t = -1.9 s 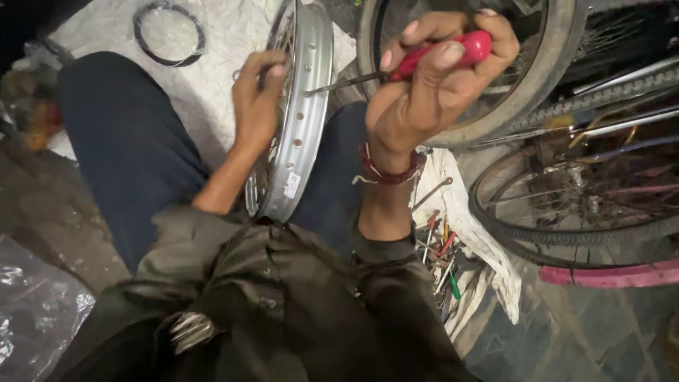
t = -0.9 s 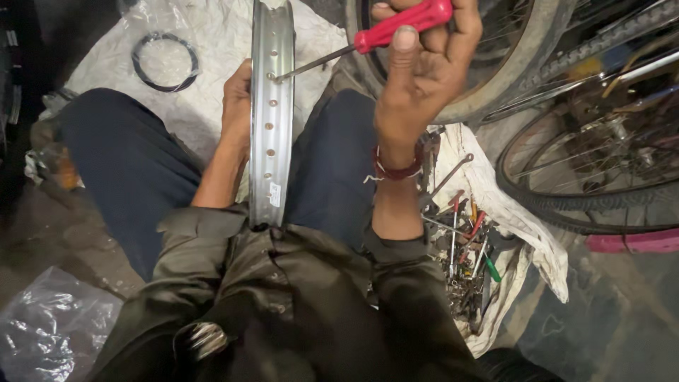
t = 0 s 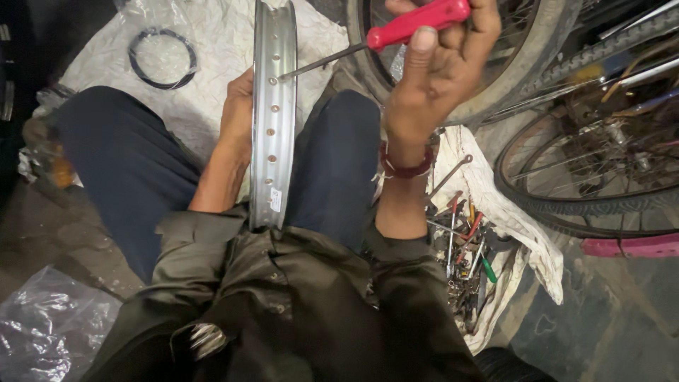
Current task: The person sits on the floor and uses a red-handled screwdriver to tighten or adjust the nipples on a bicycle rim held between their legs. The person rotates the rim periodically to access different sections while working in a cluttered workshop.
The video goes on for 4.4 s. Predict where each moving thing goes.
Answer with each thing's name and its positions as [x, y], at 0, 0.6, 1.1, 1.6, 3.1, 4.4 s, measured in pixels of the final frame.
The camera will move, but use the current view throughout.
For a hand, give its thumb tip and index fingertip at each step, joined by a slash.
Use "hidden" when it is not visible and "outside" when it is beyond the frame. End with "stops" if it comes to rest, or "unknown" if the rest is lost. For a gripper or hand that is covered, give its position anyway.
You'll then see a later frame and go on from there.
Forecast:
red-handled screwdriver: [380, 38] [371, 37] [357, 40] [358, 31] [346, 11] [360, 25]
right hand: [419, 30]/outside [421, 32]/outside [402, 37]/[430, 1] [377, 28]/outside outside [368, 22]/outside

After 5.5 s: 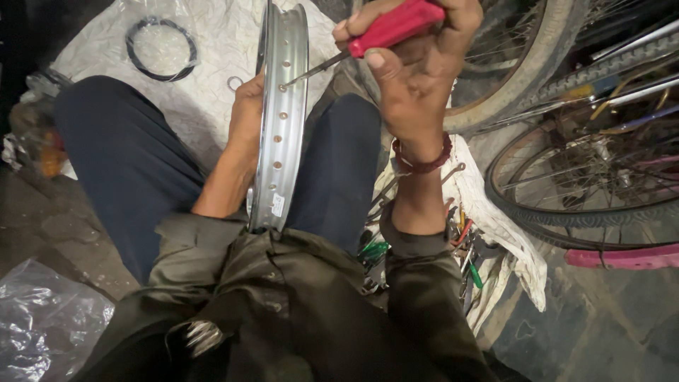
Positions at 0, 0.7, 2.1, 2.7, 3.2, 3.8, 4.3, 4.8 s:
red-handled screwdriver: [365, 45] [369, 71] [379, 94] [366, 113] [371, 83] [328, 38] [341, 66] [324, 86]
silver spoked wheel rim: [281, 117] [273, 118] [269, 120] [260, 115] [256, 110] [270, 118] [272, 97] [273, 111]
left hand: [281, 89]/[294, 87] [285, 97]/[293, 85] [277, 106]/[287, 102] [276, 110]/[283, 102] [257, 86]/[248, 63] [275, 77]/[284, 58] [275, 86]/[282, 78] [282, 117]/[289, 88]
right hand: [367, 44]/outside [424, 89]/[401, 55] [436, 95]/[375, 82] [407, 87]/[401, 54] [385, 92]/[370, 58] [290, 59]/[309, 64] [298, 98]/[320, 92] [305, 125]/[316, 114]

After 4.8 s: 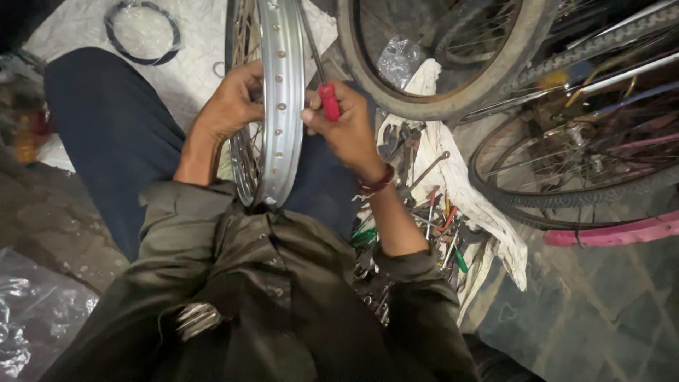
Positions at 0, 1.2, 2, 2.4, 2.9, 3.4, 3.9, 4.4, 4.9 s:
red-handled screwdriver: [323, 76] [346, 88] [323, 87] [312, 98] [288, 88] [318, 93] [315, 124] [302, 122] [371, 83]
silver spoked wheel rim: [272, 101] [279, 116] [275, 112] [275, 113] [276, 116] [280, 120] [272, 142] [265, 139] [264, 115]
left hand: [280, 107]/[287, 78] [279, 125]/[292, 109] [278, 124]/[292, 107] [280, 125]/[289, 113] [283, 136]/[295, 117] [279, 135]/[286, 122] [282, 153]/[294, 139] [281, 143]/[291, 123] [260, 122]/[279, 103]
right hand: [304, 114]/[315, 104] [366, 83]/[426, 30] [336, 84]/[381, 33] [318, 101]/[352, 34] [282, 91]/[313, 34] [322, 97]/[352, 34] [319, 126]/[334, 66] [306, 130]/[313, 66] [369, 86]/[437, 42]

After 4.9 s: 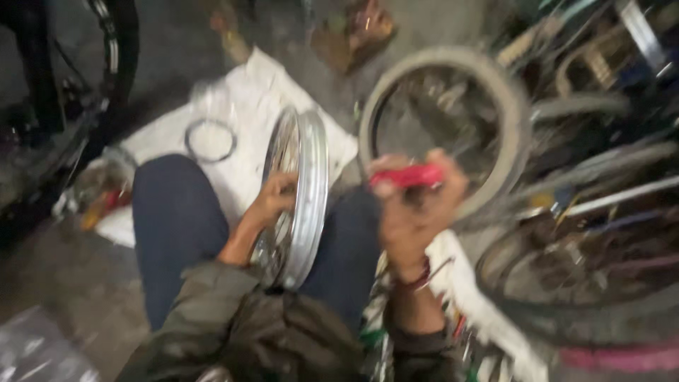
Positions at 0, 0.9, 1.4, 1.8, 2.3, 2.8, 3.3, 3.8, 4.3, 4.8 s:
red-handled screwdriver: [382, 179] [379, 154] [375, 160] [377, 164] [373, 174] [367, 170] [366, 168] [357, 165] stops
silver spoked wheel rim: [299, 198] [303, 188] [302, 183] [299, 181] [297, 208] [297, 215] stops
left hand: [295, 204]/[312, 190] [300, 188]/[312, 177] [301, 187]/[304, 179] [303, 186]/[302, 180] [305, 192]/[300, 196] stops
right hand: [380, 181]/[428, 155] [388, 153]/[437, 130] [384, 160]/[436, 136] [387, 164]/[437, 143] [386, 176]/[429, 147] [380, 169]/[413, 135] [375, 167]/[410, 135] [361, 166]/[394, 130] [359, 169]/[390, 134] [357, 170]/[384, 130]

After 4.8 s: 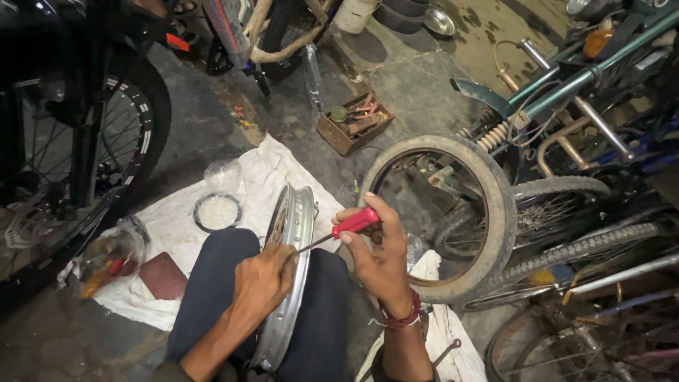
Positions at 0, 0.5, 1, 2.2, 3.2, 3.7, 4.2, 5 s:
left hand: [293, 257]/[291, 254] [293, 257]/[293, 250] [293, 259]/[292, 254] [298, 262]/[298, 252] [294, 257]/[289, 248] [297, 242]/[304, 228] [293, 239]/[300, 244] [302, 246]/[309, 248]
right hand: [342, 233]/[366, 195] [345, 233]/[357, 198] [348, 235]/[363, 197] [343, 238]/[364, 204] [340, 226]/[358, 204] [343, 230]/[362, 203] [341, 236]/[367, 210] [335, 241]/[367, 207]

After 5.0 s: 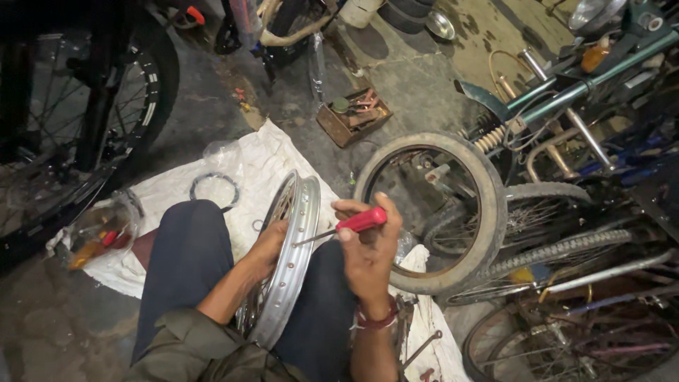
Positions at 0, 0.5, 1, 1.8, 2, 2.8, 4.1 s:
red-handled screwdriver: [343, 227] [338, 226] [377, 207] [338, 175] [333, 176] [295, 183] [327, 197]
silver spoked wheel rim: [284, 260] [286, 258] [289, 242] [291, 238] [292, 238] [283, 269] [287, 273]
left hand: [304, 231]/[311, 234] [301, 229]/[307, 233] [288, 209]/[299, 215] [296, 207]/[307, 217] [299, 208]/[308, 218] [292, 229]/[297, 237] [299, 244]/[307, 241]
right hand: [345, 228]/[380, 197] [336, 225]/[376, 194] [378, 207]/[435, 194] [335, 173]/[365, 145] [330, 171]/[355, 141] [298, 185]/[288, 143] [337, 187]/[335, 170]

